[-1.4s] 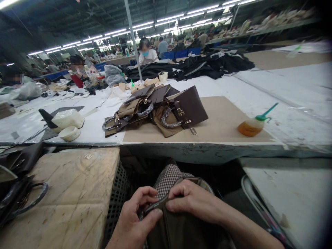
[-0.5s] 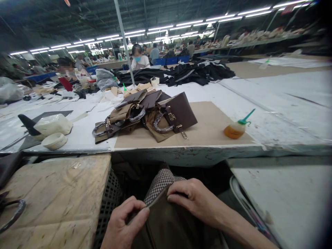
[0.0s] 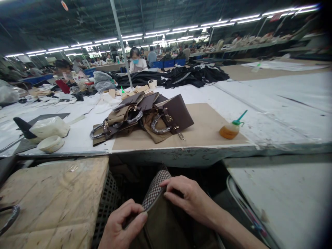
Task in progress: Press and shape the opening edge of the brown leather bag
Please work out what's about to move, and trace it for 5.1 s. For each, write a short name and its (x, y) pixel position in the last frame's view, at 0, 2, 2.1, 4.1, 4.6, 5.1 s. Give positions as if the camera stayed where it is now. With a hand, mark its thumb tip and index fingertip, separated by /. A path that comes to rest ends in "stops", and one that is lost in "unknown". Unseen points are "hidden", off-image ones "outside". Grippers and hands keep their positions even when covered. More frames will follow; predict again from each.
olive-brown leather bag: (169, 225) (157, 222) (170, 233) (180, 214) (174, 218) (167, 218)
left hand: (146, 213)/(145, 223) (160, 201)/(156, 211) (164, 200)/(158, 211) (143, 226)/(157, 210) (153, 224)/(160, 180) (151, 211)/(163, 202)
right hand: (167, 194)/(168, 198) (160, 194)/(165, 196) (175, 197)/(177, 197) unknown

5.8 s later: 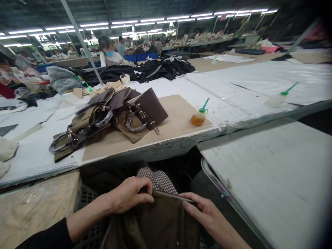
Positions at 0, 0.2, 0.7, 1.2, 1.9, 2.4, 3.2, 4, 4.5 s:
olive-brown leather bag: (156, 223) (156, 223) (158, 222) (159, 222) (160, 225) (159, 232) (147, 237) (137, 238) (136, 241)
left hand: (154, 201)/(151, 197) (155, 208)/(150, 204) (155, 202)/(149, 201) (155, 193)/(150, 195) (157, 194)/(156, 186) (161, 201)/(161, 210) (156, 221)/(157, 202) (135, 212)/(131, 216) (134, 221)/(132, 217)
right hand: (183, 202)/(174, 194) (182, 204)/(174, 196) (184, 202)/(178, 192) (180, 202)/(176, 197) (182, 207)/(178, 206) (164, 205)/(168, 210) (161, 214)/(150, 192) (143, 211)/(137, 209) (145, 216)/(141, 215)

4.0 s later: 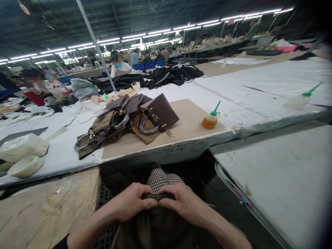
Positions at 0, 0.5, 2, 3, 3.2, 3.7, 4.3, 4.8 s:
olive-brown leather bag: (158, 226) (157, 229) (148, 234) (150, 235) (151, 234) (153, 233) (154, 228) (155, 229)
left hand: (155, 203)/(151, 207) (154, 212)/(152, 209) (146, 212)/(144, 208) (150, 216)/(150, 211) (148, 215)/(152, 208) (150, 208)/(154, 210) (152, 208)/(150, 209) (152, 203)/(145, 202)
right hand: (162, 203)/(156, 201) (164, 208)/(160, 207) (155, 204)/(152, 205) (156, 207)/(153, 210) (158, 207)/(158, 206) (160, 206)/(160, 201) (159, 205)/(156, 202) (159, 206)/(157, 207)

